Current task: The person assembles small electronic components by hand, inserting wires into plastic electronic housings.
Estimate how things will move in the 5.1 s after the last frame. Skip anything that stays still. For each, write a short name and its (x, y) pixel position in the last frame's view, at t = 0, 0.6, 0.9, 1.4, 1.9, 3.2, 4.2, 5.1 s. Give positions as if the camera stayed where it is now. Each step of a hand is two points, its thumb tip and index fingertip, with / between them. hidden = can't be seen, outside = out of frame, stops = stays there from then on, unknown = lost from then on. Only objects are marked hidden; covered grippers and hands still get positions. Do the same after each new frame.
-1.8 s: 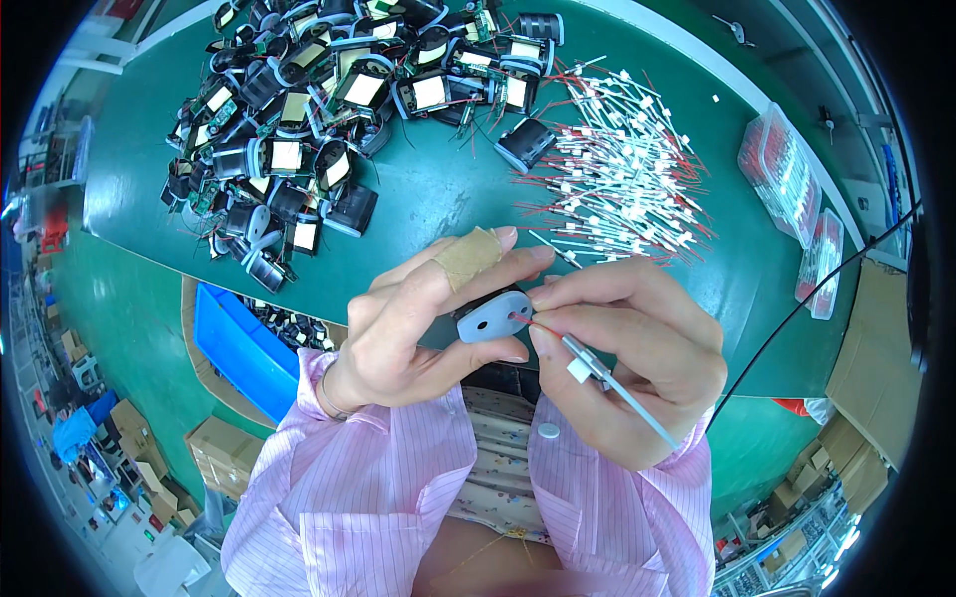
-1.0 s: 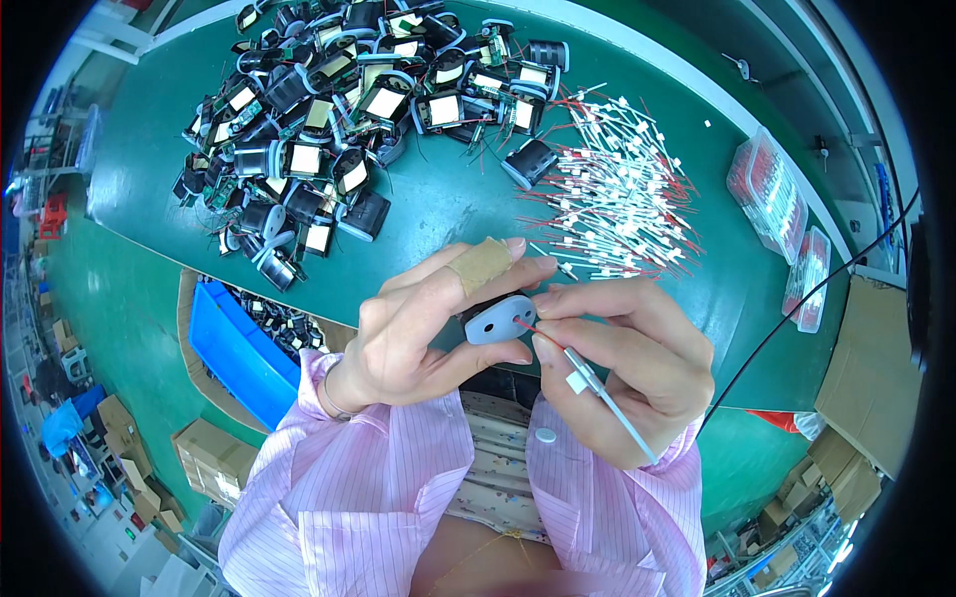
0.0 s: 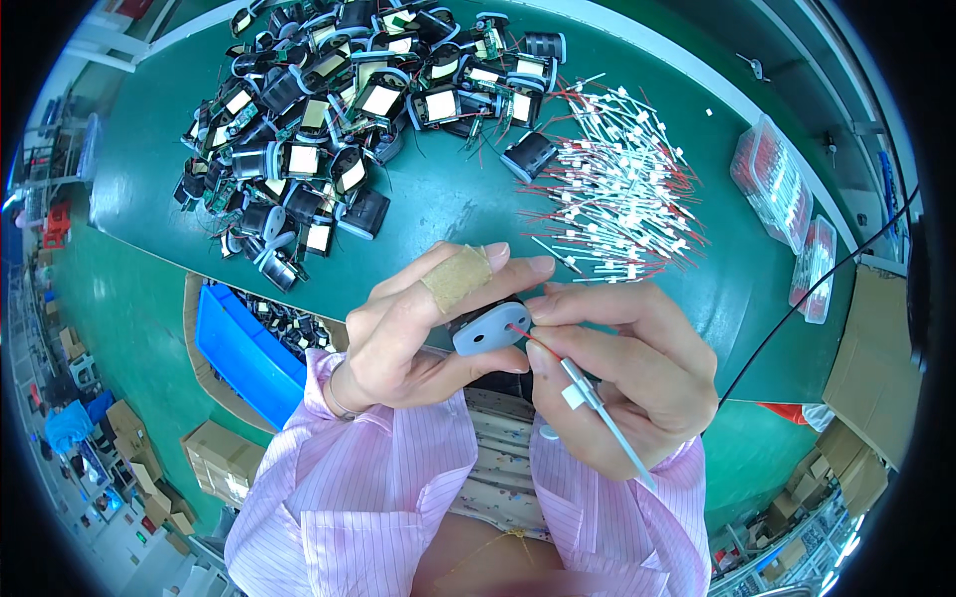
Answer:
black housing with gray cap: (490, 327) (501, 305) (506, 303) (512, 313) (561, 396) outside stops
white stem with red wires: (590, 394) (584, 320) (549, 333) (551, 338) (597, 437) outside stops
black housing with gray cap: hidden hidden hidden hidden hidden (431, 213) (440, 217) (433, 256)
black housing with yellow pad: hidden hidden hidden (246, 12) (246, 12) (246, 12) (280, 32) outside
left hand: (533, 363)/(506, 241) (506, 326)/(532, 252) (526, 325)/(540, 268) (536, 333)/(551, 270) (567, 384)/(571, 351) (442, 227)/(432, 204) (266, 46)/(287, 15) (464, 253)/(410, 245)
right hand: (529, 345)/(554, 332) (539, 322)/(554, 286) (556, 327)/(556, 298) (567, 304)/(568, 293) (604, 358)/(601, 347) (634, 159)/(633, 151) (463, 99)/(431, 69) (586, 197)/(562, 191)

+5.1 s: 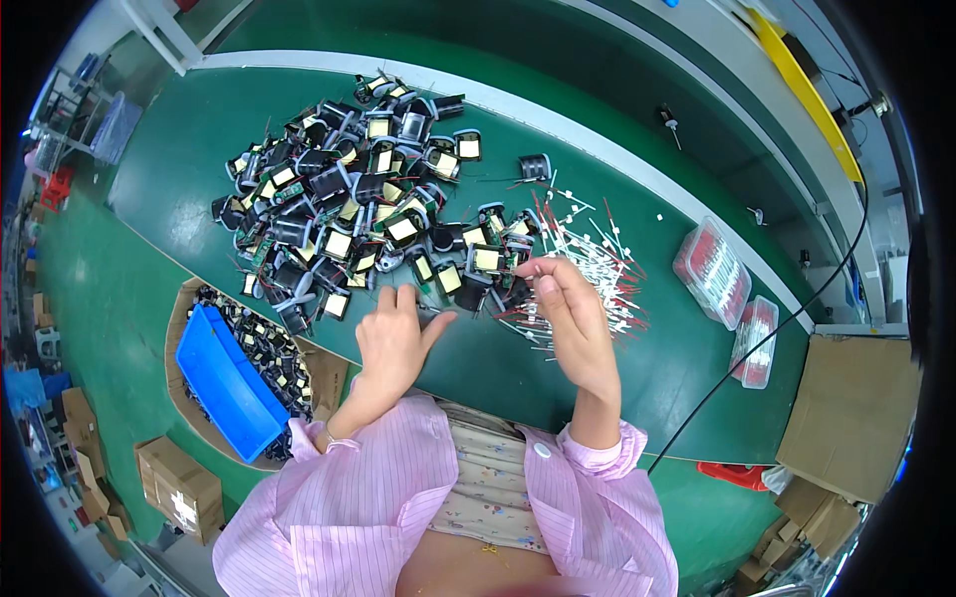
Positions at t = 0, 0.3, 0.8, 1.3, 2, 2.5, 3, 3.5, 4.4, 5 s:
black housing with gray cap: (426, 316) (421, 323) (361, 299) (461, 313) (459, 315) (502, 320) (510, 324) (494, 311) (495, 338) (499, 343)
white stem with red wires: (530, 279) (525, 299) (513, 337) (542, 334) (578, 343) (606, 317) (606, 320) (599, 306) (585, 378) (577, 379)
left hand: (451, 316)/(411, 304) (435, 334)/(426, 308) (390, 325)/(386, 283) (507, 339)/(503, 325) (504, 350)/(496, 339) (507, 347)/(512, 285) (510, 360)/(517, 280) (492, 327)/(509, 275) (514, 364)/(475, 246) (514, 368)/(478, 246)
right hand: (543, 279)/(528, 274) (529, 311)/(515, 281) (525, 329)/(514, 316) (535, 332)/(529, 320) (524, 348)/(532, 332) (567, 323)/(561, 319) (571, 328)/(561, 324) (567, 316)/(555, 308) (525, 351)/(545, 335) (525, 351)/(542, 333)

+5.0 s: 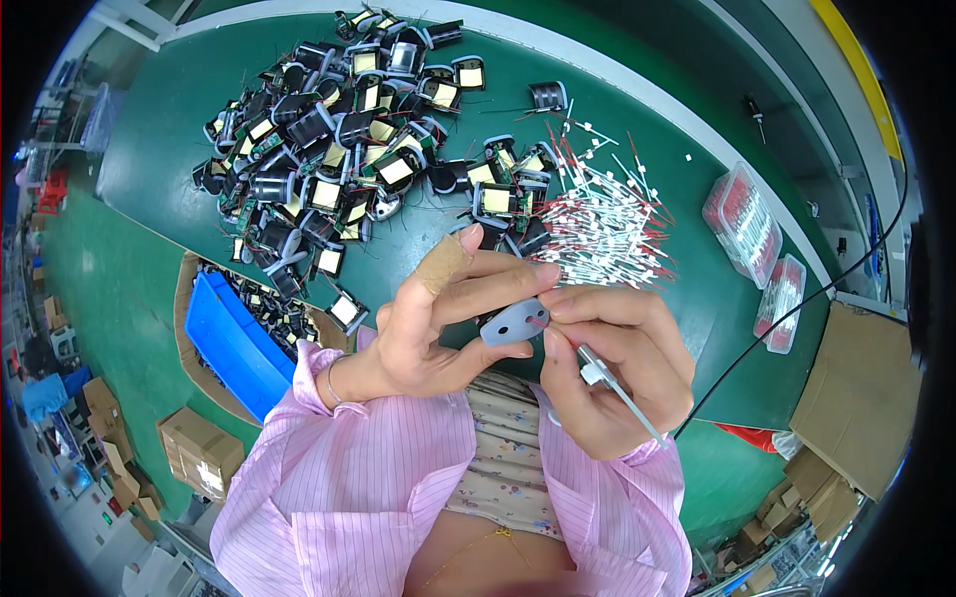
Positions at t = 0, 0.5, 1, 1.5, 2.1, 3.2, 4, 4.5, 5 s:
black housing with gray cap: (512, 322) (503, 320) (495, 322) (483, 317) (473, 302) (594, 105) (628, 31) stops
white stem with red wires: (605, 375) (589, 368) (580, 373) (561, 366) (514, 296) (630, 114) (623, 44) stops
black housing with gray cap: (347, 310) (347, 310) (347, 310) (347, 310) (347, 310) (335, 309) (443, 271) (486, 263) (475, 268)
white stem with red wires: hidden hidden hidden hidden hidden hidden (592, 181) (568, 300) (586, 313)
left hand: (530, 347)/(480, 213) (525, 343)/(479, 215) (519, 343)/(474, 206) (516, 342)/(472, 205) (513, 346)/(520, 267) (349, 340)/(373, 294) (436, 242)/(450, 222) (521, 310)/(528, 311) (514, 329)/(511, 327)
right hand: (543, 334)/(565, 319) (542, 332)/(557, 314) (544, 330)/(557, 315) (540, 331)/(553, 311) (546, 315)/(551, 287) (638, 123)/(636, 127) (603, 177)/(590, 174) (566, 304)/(568, 287) (567, 333)/(578, 296)

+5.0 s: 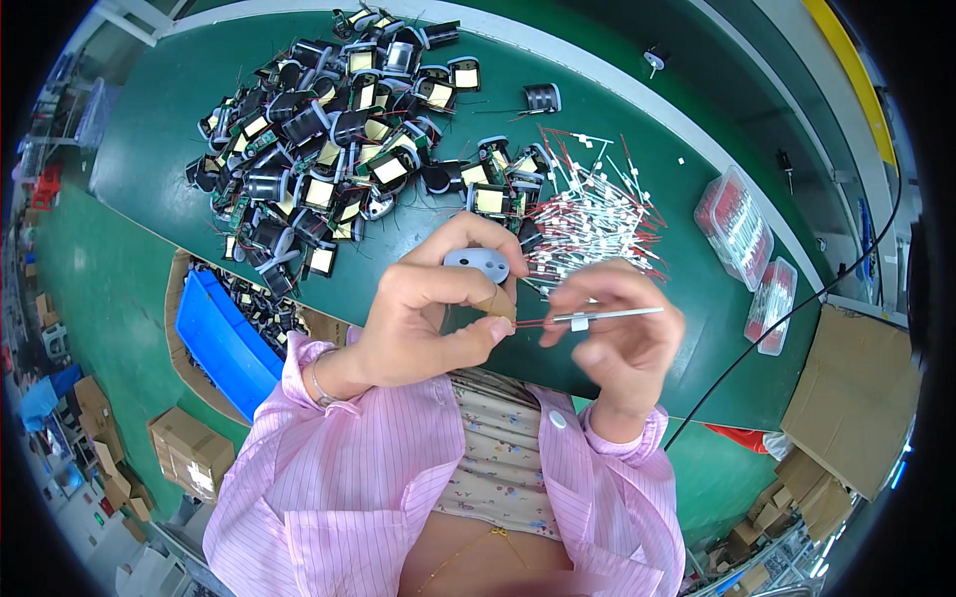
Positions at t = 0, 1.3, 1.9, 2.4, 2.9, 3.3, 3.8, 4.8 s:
black housing with gray cap: (475, 272) (494, 318) (493, 319) (490, 320) (490, 320) (497, 323) (495, 303) (501, 325)
white stem with red wires: (583, 316) (588, 335) (575, 332) (573, 326) (579, 327) (592, 321) (558, 296) (529, 326)
left hand: (511, 331)/(509, 329) (508, 324)/(502, 236) (506, 323)/(498, 240) (515, 326)/(496, 247) (506, 328)/(483, 246) (515, 327)/(488, 245) (503, 325)/(512, 248) (506, 338)/(509, 304)
right hand: (564, 336)/(575, 301) (543, 336)/(560, 315) (533, 336)/(552, 321) (529, 337)/(548, 323) (521, 341)/(544, 331) (520, 339)/(549, 327) (527, 326)/(547, 295) (536, 345)/(543, 337)

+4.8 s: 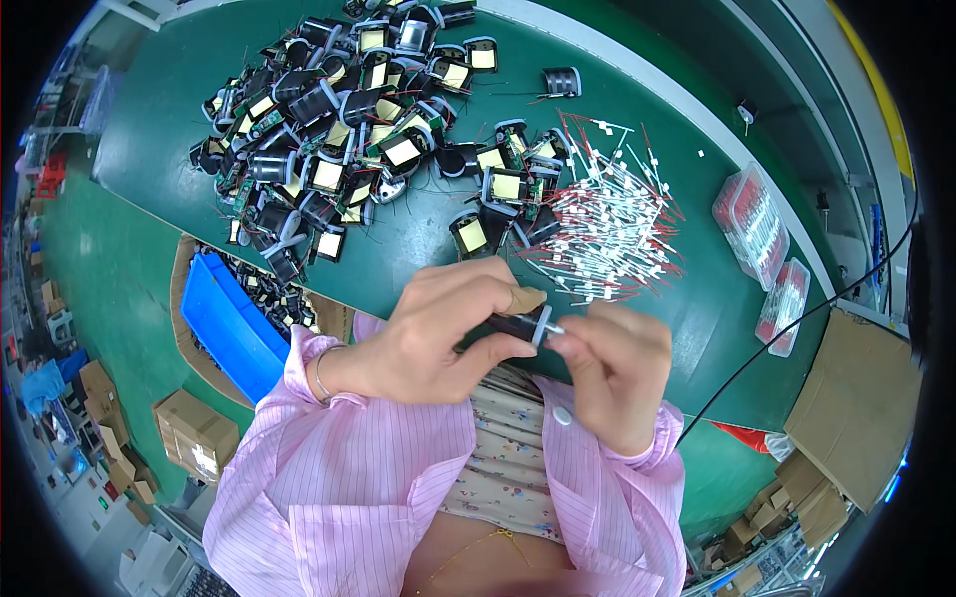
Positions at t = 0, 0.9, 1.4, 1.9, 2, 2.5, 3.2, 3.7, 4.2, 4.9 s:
black housing with gray cap: (521, 322) (726, 56) stops
white stem with red wires: (557, 330) (735, 64) stops
black housing with gray cap: hidden (509, 167) (503, 264) (455, 192) (460, 197) (519, 266) (498, 268) (505, 278) (530, 282) (531, 313)
white stem with red wires: hidden hidden (589, 271) (567, 298) (546, 307) (553, 317) (614, 334) (662, 293) (660, 288) (642, 361)
left hand: (522, 333)/(528, 299) (510, 158)/(525, 137) (554, 285)/(560, 282) (494, 257)/(525, 221) (498, 273)/(530, 244) (533, 322)/(540, 312) (532, 325)/(543, 309) (528, 286)/(553, 247) (541, 310)/(543, 226) (548, 337)/(546, 282)
right hand: (553, 341)/(561, 333) (619, 121)/(629, 115) (613, 269)/(610, 256) (582, 312)/(566, 316) (558, 323)/(547, 333) (555, 320)/(550, 322) (548, 335)/(561, 314) (589, 294)/(599, 285) (595, 291)/(603, 282) (566, 332)/(597, 323)

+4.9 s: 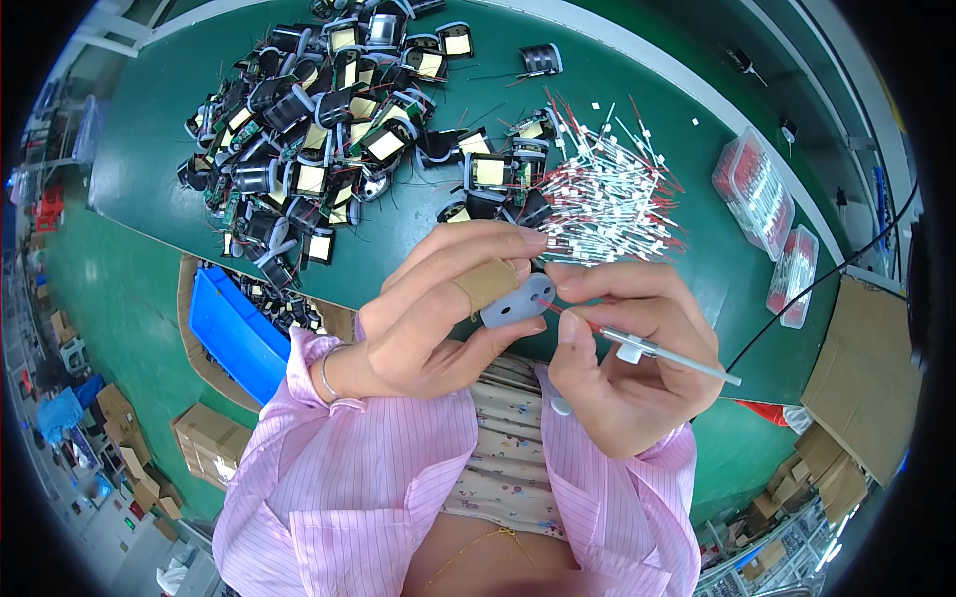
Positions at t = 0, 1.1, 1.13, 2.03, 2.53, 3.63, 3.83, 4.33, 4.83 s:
black housing with gray cap: (517, 300) (502, 301) (502, 301) (496, 312) (491, 310) (494, 313) (495, 314) (495, 317) (493, 301)
white stem with red wires: (639, 345) (606, 344) (607, 344) (603, 358) (596, 356) (598, 365) (597, 371) (601, 369) (573, 314)
left hand: (539, 324)/(526, 266) (526, 302)/(504, 274) (525, 302)/(503, 275) (536, 318)/(499, 281) (534, 317)/(494, 277) (538, 328)/(497, 287) (535, 328)/(501, 287) (537, 333)/(499, 290) (518, 317)/(493, 270)
right hand: (554, 318)/(586, 306) (528, 312)/(556, 310) (527, 313)/(555, 311) (534, 318)/(551, 318) (536, 309)/(545, 299) (539, 319)/(545, 308) (535, 315)/(545, 308) (538, 322)/(551, 310) (527, 310)/(547, 261)

